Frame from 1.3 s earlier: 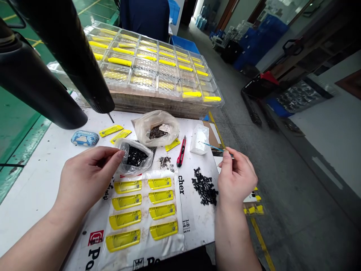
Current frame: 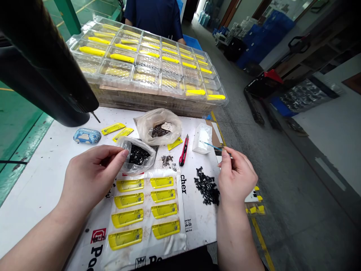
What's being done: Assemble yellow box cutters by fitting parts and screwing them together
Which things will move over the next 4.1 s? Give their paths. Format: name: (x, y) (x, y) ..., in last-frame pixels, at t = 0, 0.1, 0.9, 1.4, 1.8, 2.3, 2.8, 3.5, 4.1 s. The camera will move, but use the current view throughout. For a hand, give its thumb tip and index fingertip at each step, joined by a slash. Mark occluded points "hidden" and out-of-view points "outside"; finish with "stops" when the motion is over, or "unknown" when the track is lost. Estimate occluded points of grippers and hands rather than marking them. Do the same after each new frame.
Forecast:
thin blue brush: (214, 147) (215, 146) (219, 149) (179, 208) (168, 214) (166, 214) (184, 202) (198, 170) (197, 168)
right hand: (226, 152)/(224, 148) (227, 152)/(225, 148) (241, 152)/(239, 153) (195, 194)/(192, 190) (184, 198)/(178, 198) (182, 198)/(176, 199) (196, 187)/(198, 185) (209, 163)/(209, 157) (209, 162)/(209, 157)

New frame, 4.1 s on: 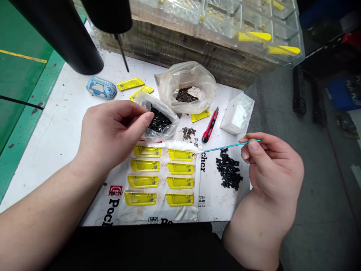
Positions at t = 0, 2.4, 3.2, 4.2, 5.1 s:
thin blue brush: (227, 147) (272, 120) (293, 124) (228, 159) (227, 169)
right hand: (248, 141)/(250, 135) (290, 134)/(292, 127) (325, 137)/(326, 139) (249, 148)/(249, 148) (250, 154)/(250, 153)

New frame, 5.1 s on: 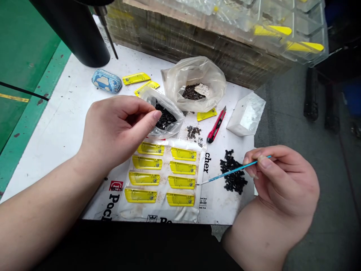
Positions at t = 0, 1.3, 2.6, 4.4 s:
thin blue brush: (232, 172) (225, 174) (217, 184) hidden
right hand: (259, 158)/(259, 156) (248, 160)/(248, 159) (237, 172)/(237, 169) unknown

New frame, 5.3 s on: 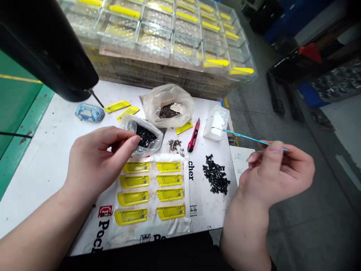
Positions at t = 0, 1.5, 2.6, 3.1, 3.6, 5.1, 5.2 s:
thin blue brush: (248, 138) (228, 138) (222, 144) stops
small black plastic part: hidden hidden hidden hidden (223, 189) (180, 167) (180, 167)
left hand: (139, 140)/(136, 141) (139, 141)/(137, 144) (155, 162)/(154, 160) (156, 163)/(155, 161) (155, 164)/(155, 163) (179, 198)/(168, 176) (178, 198)/(167, 176)
right hand: (272, 143)/(278, 148) (235, 148)/(244, 145) (207, 191)/(206, 185) (210, 196)/(210, 194) (223, 185)/(222, 188) (185, 167)/(182, 166) (185, 168)/(182, 166)

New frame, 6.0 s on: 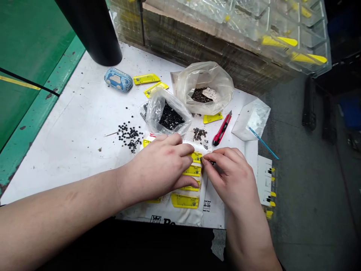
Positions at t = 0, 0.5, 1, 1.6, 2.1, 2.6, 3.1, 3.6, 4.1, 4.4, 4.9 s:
small black plastic part: hidden hidden hidden (227, 169) (217, 173) (205, 173) (200, 173) stops
left hand: (198, 186)/(186, 165) (198, 186)/(185, 167) (200, 186)/(191, 165) (202, 186)/(193, 171) (200, 184)/(190, 173) (197, 188)/(182, 179) (193, 187)/(180, 179) (191, 183)/(177, 178) stops
right hand: (205, 161)/(203, 159) (218, 163)/(215, 160) (223, 177)/(221, 178) (230, 166)/(223, 161) (220, 170)/(217, 168) (209, 176)/(206, 175) (209, 175)/(202, 176) (210, 175)/(203, 175) (208, 176)/(202, 175) (207, 175)/(203, 174) (205, 176)/(203, 177)

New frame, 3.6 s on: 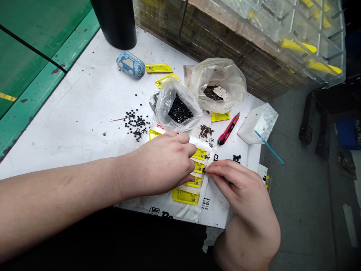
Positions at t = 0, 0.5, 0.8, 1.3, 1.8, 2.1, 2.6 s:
left hand: (194, 178)/(180, 172) (192, 178)/(179, 172) (192, 178)/(180, 171) (193, 178)/(180, 171) (193, 179)/(180, 172) (194, 179)/(182, 171) (201, 181)/(187, 171)
right hand: (213, 172)/(206, 172) (211, 173)/(205, 171) (210, 172)/(206, 171) (208, 173)/(206, 174) (230, 178)/(229, 170) (234, 175)/(233, 168) (233, 171)/(229, 166)

